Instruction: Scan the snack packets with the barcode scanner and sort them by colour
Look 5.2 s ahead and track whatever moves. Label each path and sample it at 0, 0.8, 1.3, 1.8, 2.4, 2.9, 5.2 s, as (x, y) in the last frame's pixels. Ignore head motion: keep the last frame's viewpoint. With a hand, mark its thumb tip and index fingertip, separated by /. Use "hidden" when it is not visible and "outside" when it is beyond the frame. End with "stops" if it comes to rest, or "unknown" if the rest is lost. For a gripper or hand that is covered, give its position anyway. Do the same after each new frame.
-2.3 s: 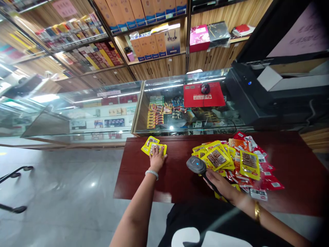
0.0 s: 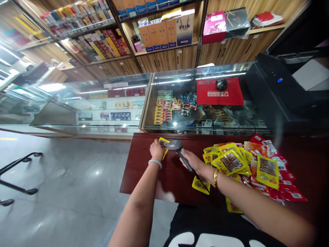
grey handheld barcode scanner: (176, 149) (209, 172) (238, 191) (229, 186) (210, 184) (216, 181) (226, 180)
yellow snack packet: (164, 146) (197, 169) (202, 178) (195, 174) (183, 172) (164, 149) (164, 149)
left hand: (164, 149)/(158, 141) (202, 174)/(195, 168) (203, 183)/(192, 174) (196, 178)/(194, 177) (182, 176)/(181, 173) unknown

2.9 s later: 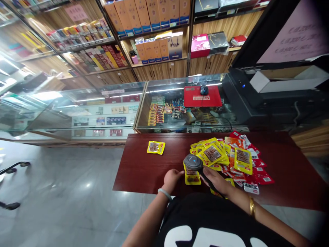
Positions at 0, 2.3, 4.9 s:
grey handheld barcode scanner: (195, 165) (204, 165) (188, 171)
right hand: (202, 169)/(200, 177) (211, 170)/(204, 172) (197, 174)/(191, 176)

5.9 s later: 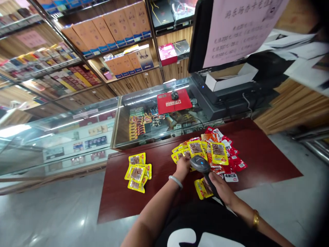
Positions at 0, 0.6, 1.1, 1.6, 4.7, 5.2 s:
grey handheld barcode scanner: (202, 167) (211, 165) (211, 166) (203, 165) (199, 170) (187, 173)
yellow snack packet: hidden hidden hidden hidden (186, 167) (168, 169)
left hand: (193, 159)/(191, 160) (195, 154)/(192, 152) (198, 149)/(189, 145) (190, 149)/(189, 150) (191, 170)/(189, 171) (170, 172)/(170, 172)
right hand: (208, 173)/(207, 182) (217, 170)/(210, 175) (218, 172)/(210, 173) (210, 170)/(205, 174) (206, 174)/(207, 182) (193, 176)/(190, 179)

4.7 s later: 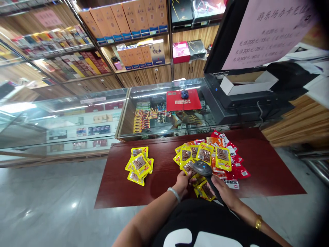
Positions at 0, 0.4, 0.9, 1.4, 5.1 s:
grey handheld barcode scanner: (204, 172) (191, 173) (193, 171) (194, 170) hidden
yellow snack packet: (188, 167) (171, 165) (134, 174) (135, 177) (135, 177)
yellow snack packet: (207, 191) (207, 191) (207, 191) (207, 191) (145, 174)
left hand: (193, 171)/(191, 171) (173, 169)/(172, 169) (134, 175)/(135, 180) (156, 179)/(151, 177) (149, 175)/(150, 176)
right hand: (211, 176)/(210, 184) (198, 176)/(193, 179) unknown

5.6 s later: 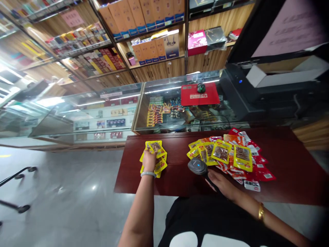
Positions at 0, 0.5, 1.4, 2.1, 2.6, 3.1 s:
grey handheld barcode scanner: hidden (212, 167) (202, 173) (210, 170) (219, 168) (207, 164)
yellow snack packet: (154, 148) (165, 140) stops
yellow snack packet: (194, 153) (195, 156) (181, 157) (162, 146) stops
yellow snack packet: hidden hidden (197, 149) (197, 149) (198, 147) (188, 160)
left hand: (155, 151)/(150, 150) (197, 158)/(194, 161) (176, 156)/(172, 162) (183, 151)/(179, 149) (203, 153)/(201, 152) (190, 165)/(188, 166)

